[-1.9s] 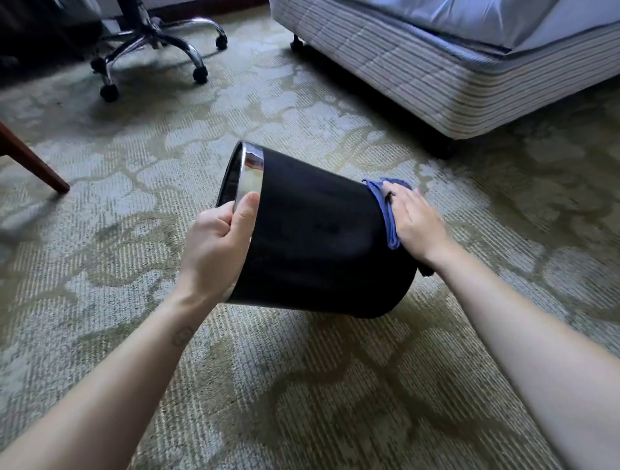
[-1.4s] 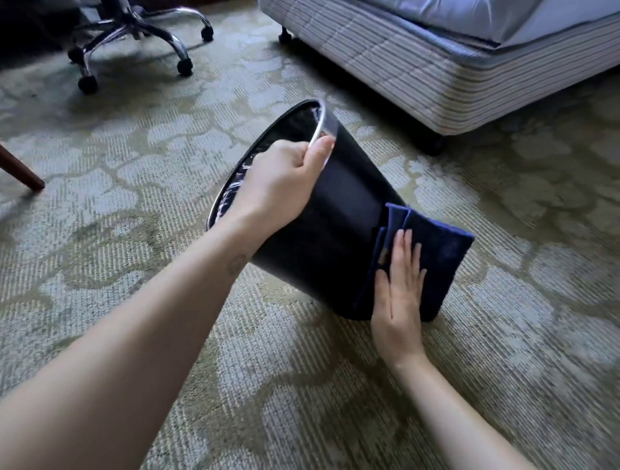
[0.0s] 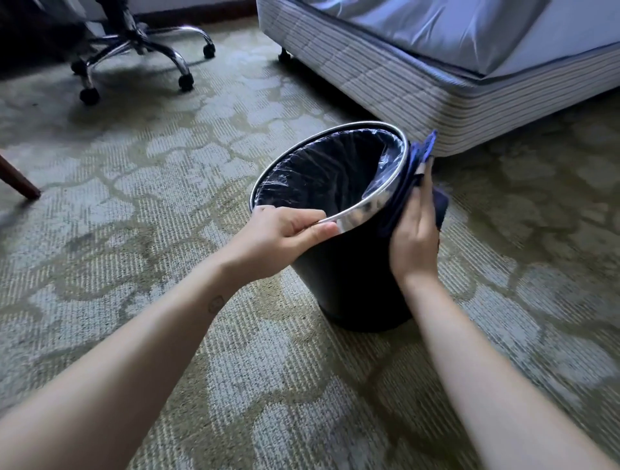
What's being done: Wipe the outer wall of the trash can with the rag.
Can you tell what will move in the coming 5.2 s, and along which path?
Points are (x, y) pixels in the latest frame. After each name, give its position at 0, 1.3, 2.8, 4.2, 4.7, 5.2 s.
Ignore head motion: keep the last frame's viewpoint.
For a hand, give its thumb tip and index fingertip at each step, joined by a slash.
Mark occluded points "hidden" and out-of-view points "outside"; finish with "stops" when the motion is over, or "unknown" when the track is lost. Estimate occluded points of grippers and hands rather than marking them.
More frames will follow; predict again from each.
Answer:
black outer bucket with chrome rim: (347, 237) (307, 284) (288, 298) (285, 326) (295, 330) (312, 336)
dark blue rag: (417, 189) (365, 208) (395, 319) (398, 342) (386, 420) (400, 404)
left hand: (337, 222)/(306, 242) (292, 165)/(290, 198) (289, 189)/(248, 215) (300, 202)/(249, 218) (313, 207)/(268, 218) (322, 213)/(285, 222)
right hand: (414, 187)/(425, 163) (357, 223)/(361, 180) (389, 310)/(370, 299) (390, 303)/(365, 301) (406, 377)/(352, 373) (348, 373)/(318, 362)

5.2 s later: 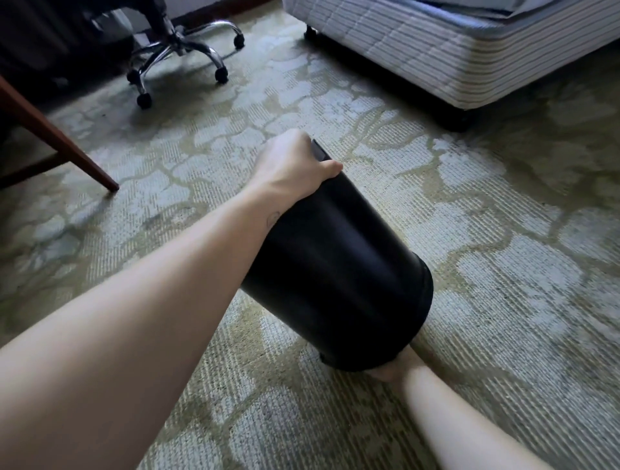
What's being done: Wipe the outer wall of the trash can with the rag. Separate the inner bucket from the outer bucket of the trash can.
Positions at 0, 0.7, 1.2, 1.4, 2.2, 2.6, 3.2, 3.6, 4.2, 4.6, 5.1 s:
black outer bucket with chrome rim: (337, 266) (315, 270) (328, 283) (324, 300) (299, 250) (316, 235) (315, 230) stops
dark blue rag: (424, 325) (427, 299) (425, 335) (460, 336) (389, 272) (393, 257) (326, 400) (308, 396) (255, 450) (226, 414) outside
clear plastic bin liner: hidden hidden (245, 217) (278, 216) (289, 227) (308, 204) (307, 199) stops
left hand: (338, 162)/(307, 169) (321, 168)/(288, 179) (375, 189)/(341, 193) (378, 235)/(328, 232) (311, 304)/(286, 291) (294, 260)/(288, 220) (359, 354)/(339, 312) (315, 334)/(323, 329) (249, 307)/(266, 311) (227, 339)/(217, 332) (173, 435)/(188, 420)
right hand: (373, 304)/(349, 300) (465, 260)/(438, 244) (420, 282)/(411, 284) (477, 275)/(467, 286) (368, 207)/(390, 214) (365, 192)/(386, 209) (355, 322)/(340, 338) (368, 341)/(358, 325) (364, 299)/(352, 298) (399, 252)/(384, 252) (493, 391)/(471, 364)

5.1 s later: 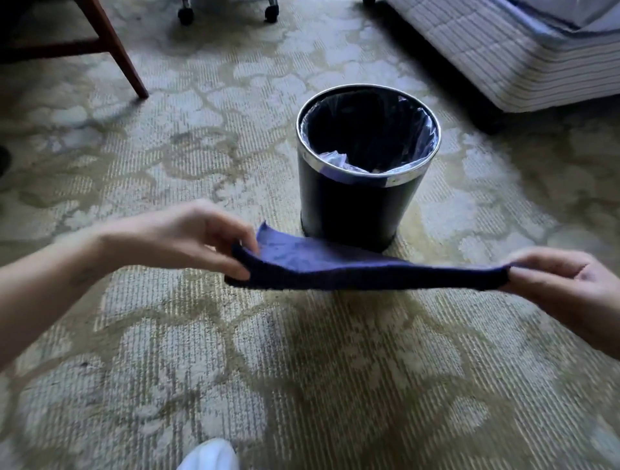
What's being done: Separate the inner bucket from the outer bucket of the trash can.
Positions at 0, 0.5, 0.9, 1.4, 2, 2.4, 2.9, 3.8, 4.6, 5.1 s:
black outer bucket with chrome rim: (362, 170) (362, 170) (362, 170) (362, 170) (362, 170) (362, 170) (362, 170) (369, 148) hidden hidden
dark blue rag: (349, 268) (315, 361) (305, 355) (315, 353) (313, 353) (345, 351) (358, 347) stops
left hand: (245, 276)/(260, 269) (241, 359)/(233, 359) (243, 333)/(236, 334) (247, 311)/(242, 311) (263, 323)/(263, 324) (326, 299)/(328, 308) (283, 120)/(283, 135) (327, 76)/(297, 28) unknown
right hand: (512, 282)/(491, 274) (405, 358)/(400, 366) (350, 352)/(348, 352) (380, 317)/(382, 314) (322, 341)/(326, 332) (342, 335)/(341, 314) (443, 164)/(430, 176) (442, 116)/(448, 89) unknown

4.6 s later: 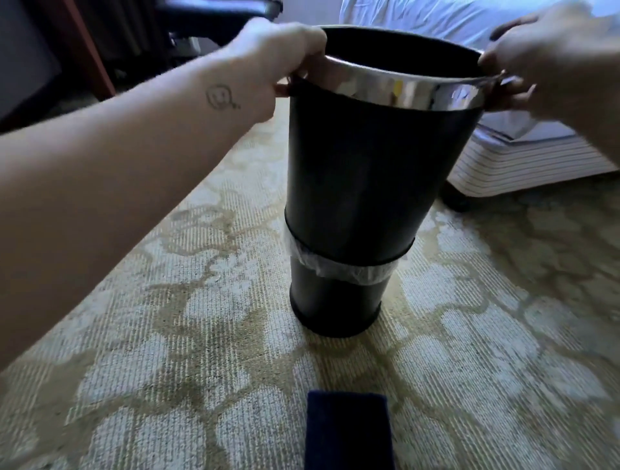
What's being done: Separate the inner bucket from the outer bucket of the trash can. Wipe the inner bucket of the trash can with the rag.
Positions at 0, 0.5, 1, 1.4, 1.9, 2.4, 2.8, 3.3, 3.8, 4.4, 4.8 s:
black inner bucket: (337, 300) (337, 300) (337, 300) (337, 300) (337, 300) (337, 300) (337, 300) (337, 300) (337, 300) (348, 240) (359, 252)
clear plastic bin liner: (344, 266) (344, 266) (344, 266) (344, 266) (344, 266) (353, 238) (347, 222) (345, 221) (348, 251) (338, 249) (333, 212)

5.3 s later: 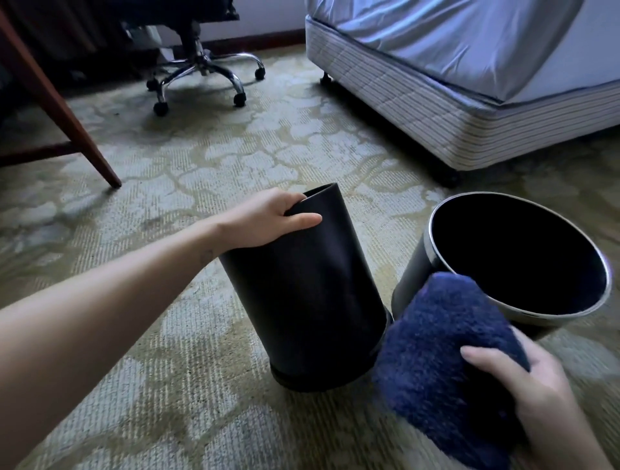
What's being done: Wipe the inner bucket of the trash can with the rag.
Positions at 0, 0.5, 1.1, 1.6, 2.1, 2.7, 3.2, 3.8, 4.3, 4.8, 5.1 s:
black inner bucket: (308, 289) (308, 293) (291, 274) (304, 287) (303, 274) (305, 266) (219, 275) (235, 274) (238, 268) (248, 266) (258, 259)
dark blue rag: (450, 368) (320, 245) (368, 282) (318, 232) (370, 282) (334, 239) (236, 205) (322, 267) (287, 234) (332, 256) (283, 191)
left hand: (321, 214)/(303, 224) (322, 184)/(317, 214) (282, 187)/(263, 209) (323, 166)/(313, 209) (314, 176)/(308, 202) (276, 221)/(282, 222) (201, 201)/(210, 207) (220, 186)/(224, 208) (223, 190)/(227, 213) (234, 236)/(238, 236) (263, 231)/(264, 214)
right hand: (449, 367)/(445, 343) (301, 262)/(317, 219) (365, 307)/(365, 280) (292, 241)/(325, 196) (372, 269)/(370, 272) (334, 230)/(345, 201) (198, 195)/(198, 173) (309, 254)/(316, 255) (277, 226)/(281, 200) (324, 251)/(325, 244) (274, 189)/(284, 156)

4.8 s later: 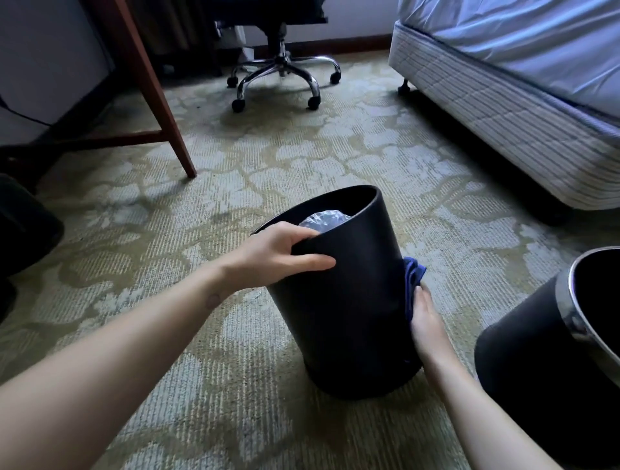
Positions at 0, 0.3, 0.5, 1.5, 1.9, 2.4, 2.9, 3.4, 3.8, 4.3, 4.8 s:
black inner bucket: (341, 293) (351, 286) (347, 277) (344, 302) (355, 294) (360, 281) (358, 278) (361, 278) (357, 270) (359, 260) (354, 260)
dark blue rag: (413, 286) (384, 211) (404, 259) (396, 252) (372, 202) (416, 245) (398, 242) (404, 211) (412, 255) (386, 205) (416, 254)
clear plastic bin liner: (325, 221) (334, 214) (336, 202) (315, 219) (329, 215) hidden hidden hidden (331, 201) (327, 201) (319, 204)
left hand: (336, 259)/(334, 257) (370, 260)/(363, 236) (340, 240)/(345, 227) (316, 252)/(323, 253) (382, 239)/(383, 231) (396, 205)/(362, 230) (367, 181)/(341, 215) (391, 182)/(372, 227) (340, 213)/(340, 232) (371, 189)/(349, 236) (376, 184)/(348, 214)
right hand: (415, 284)/(411, 273) (387, 213)/(402, 176) (408, 258)/(415, 234) (396, 255)/(400, 235) (386, 214)/(375, 182) (420, 245)/(416, 220) (406, 245)/(406, 214) (395, 219)/(398, 182) (413, 250)/(413, 225) (380, 223)/(378, 184) (408, 255)/(414, 220)

